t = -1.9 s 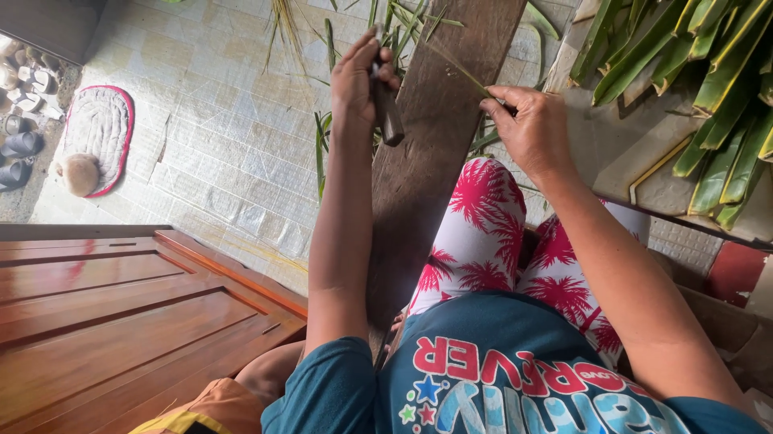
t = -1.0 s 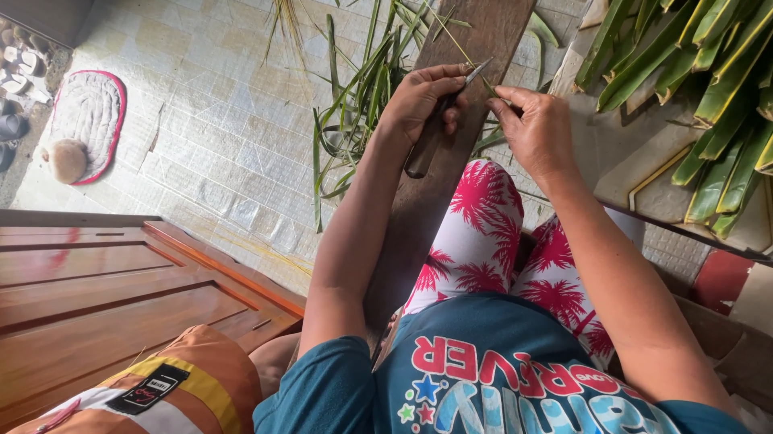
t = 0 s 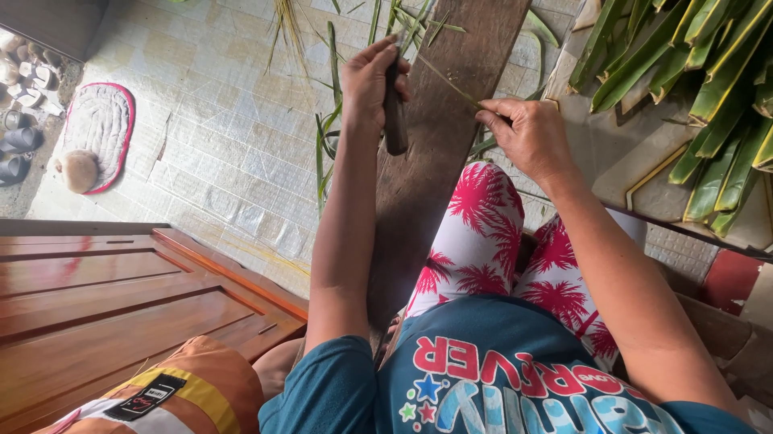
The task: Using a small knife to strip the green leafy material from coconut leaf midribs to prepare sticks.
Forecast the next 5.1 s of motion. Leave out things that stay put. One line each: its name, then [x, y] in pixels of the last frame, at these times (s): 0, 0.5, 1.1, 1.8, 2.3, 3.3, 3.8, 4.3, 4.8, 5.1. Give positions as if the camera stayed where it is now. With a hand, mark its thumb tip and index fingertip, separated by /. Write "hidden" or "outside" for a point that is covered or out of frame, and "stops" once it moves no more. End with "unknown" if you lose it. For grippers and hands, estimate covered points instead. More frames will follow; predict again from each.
small wooden-handled knife: [394, 94] [429, 117] [441, 118] [407, 104] [441, 119] [426, 116] [438, 120] [390, 92] [442, 122] [442, 121]
thin coconut leaf midrib: [461, 92] [483, 83] [483, 81] [480, 79] [484, 81] [483, 81] [482, 84] [476, 88] [489, 80] [487, 82]
left hand: [395, 48]/[398, 38] [453, 83]/[468, 72] [463, 89]/[473, 76] [420, 62]/[430, 42] [465, 88]/[472, 79] [448, 83]/[460, 70] [463, 90]/[472, 82] [390, 48]/[398, 31] [470, 91]/[485, 71] [468, 91]/[481, 79]
right hand: [477, 118]/[480, 101] [486, 102]/[486, 104] [487, 100]/[490, 91] [489, 102]/[488, 112] [489, 101]/[500, 117] [488, 102]/[489, 110] [485, 103]/[493, 121] [485, 111]/[487, 125] [499, 99]/[488, 114] [493, 99]/[500, 129]

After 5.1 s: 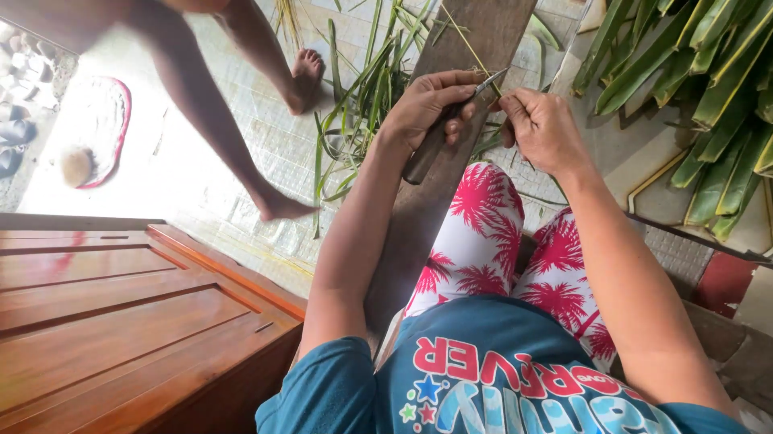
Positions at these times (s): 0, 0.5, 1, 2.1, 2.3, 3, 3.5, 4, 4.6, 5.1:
small wooden-handled knife: [446, 122] [415, 103] [443, 123] [449, 119] [446, 116] [362, 86] [358, 86] [352, 90] [350, 96] [417, 116]
left hand: [473, 92]/[486, 80] [432, 63]/[443, 50] [472, 92]/[483, 80] [476, 88]/[492, 66] [473, 85]/[485, 70] [357, 42]/[362, 43] [367, 95]/[359, 100] [356, 97]/[353, 87] [353, 104]/[354, 104] [439, 73]/[448, 54]
right hand: [498, 101]/[504, 130] [497, 113]/[495, 128] [498, 105]/[504, 122] [509, 95]/[495, 111] [508, 97]/[494, 114] stops

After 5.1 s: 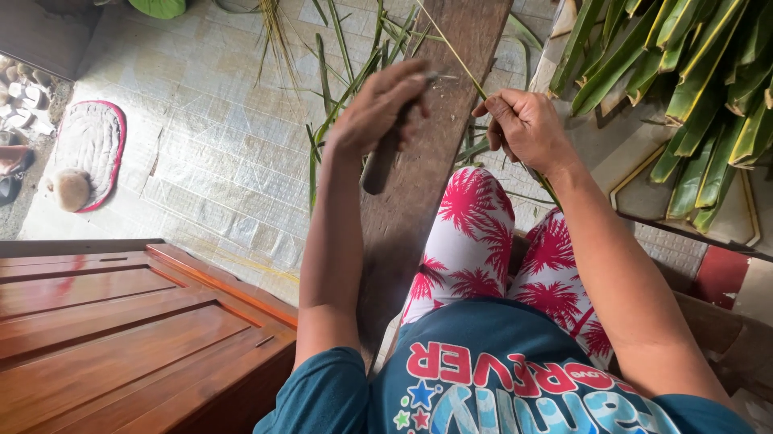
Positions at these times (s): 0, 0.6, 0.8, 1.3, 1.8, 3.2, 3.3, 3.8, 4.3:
small wooden-handled knife: [400, 124] [404, 110] [377, 98] [420, 118] [414, 118] [359, 109] [380, 115] [401, 121] [394, 118]
thin coconut leaf midrib: [477, 87] [470, 100] [465, 104] [467, 96] [465, 99] [457, 106] stops
left hand: [418, 81]/[427, 62] [420, 71]/[428, 55] [378, 56]/[381, 42] [441, 86]/[444, 79] [436, 90]/[436, 80] [367, 70]/[375, 56] [394, 78]/[401, 66] [423, 91]/[422, 85] [415, 87]/[419, 81]
right hand: [487, 100]/[476, 121] [474, 127]/[471, 112] [473, 130]/[468, 121] [472, 117]/[471, 125] [475, 118]/[474, 102] [468, 129]/[470, 107] stops

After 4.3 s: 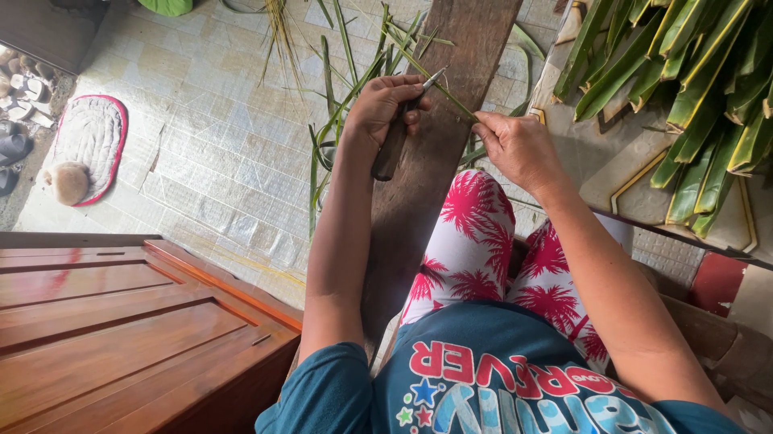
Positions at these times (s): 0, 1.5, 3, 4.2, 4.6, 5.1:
small wooden-handled knife: [401, 119] [417, 124] [372, 105] [370, 102] [416, 124] [397, 116]
thin coconut leaf midrib: [464, 108] [482, 97] [469, 107] [468, 111] [474, 105] [469, 108]
left hand: [423, 89]/[427, 83] [442, 91]/[454, 72] [377, 62]/[384, 41] [375, 63]/[379, 47] [439, 95]/[441, 87] [417, 84]/[418, 79]
right hand: [474, 130]/[473, 110] [494, 119]/[480, 128] [484, 122]/[473, 134] [483, 127]/[470, 137] [484, 123]/[480, 136] [483, 127]/[477, 141]

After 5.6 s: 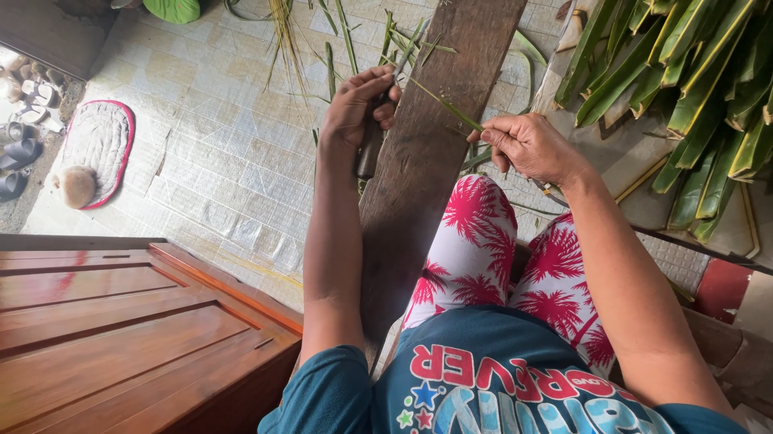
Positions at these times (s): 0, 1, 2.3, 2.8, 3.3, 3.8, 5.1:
small wooden-handled knife: [376, 117] [413, 132] [410, 130] [414, 128] [365, 112] [424, 132] [361, 102]
thin coconut leaf midrib: [467, 119] [471, 116] [477, 110] [476, 111] [467, 117] [486, 110] [475, 120]
left hand: [390, 81]/[392, 77] [434, 104]/[438, 96] [432, 98]/[444, 86] [436, 99]/[442, 89] [373, 69]/[378, 56] [448, 102]/[460, 87] [358, 66]/[360, 41]
right hand: [483, 135]/[470, 143] [481, 135]/[477, 125] [489, 130]/[479, 120] [492, 129]/[481, 115] [488, 131]/[471, 130] [501, 123]/[481, 129] [493, 133]/[475, 143]

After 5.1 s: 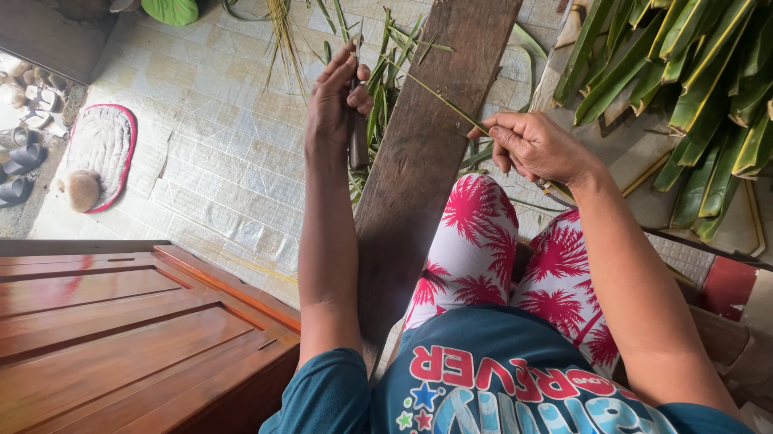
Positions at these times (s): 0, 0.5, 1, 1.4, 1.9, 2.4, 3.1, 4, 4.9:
small wooden-handled knife: [356, 102] [415, 133] [388, 123] [352, 103] [411, 131] [405, 128] [364, 115] [404, 131] [346, 103]
left hand: [352, 66]/[354, 40] [440, 103]/[447, 93] [408, 87]/[410, 78] [349, 63]/[350, 41] [436, 100]/[440, 91] [428, 96]/[432, 91] [372, 73]/[376, 65] [428, 102]/[433, 94] [342, 64]/[348, 41]
right hand: [490, 132]/[472, 142] [491, 130]/[481, 121] [488, 138]/[476, 124] [486, 135]/[471, 139] [485, 136]/[482, 114] stops

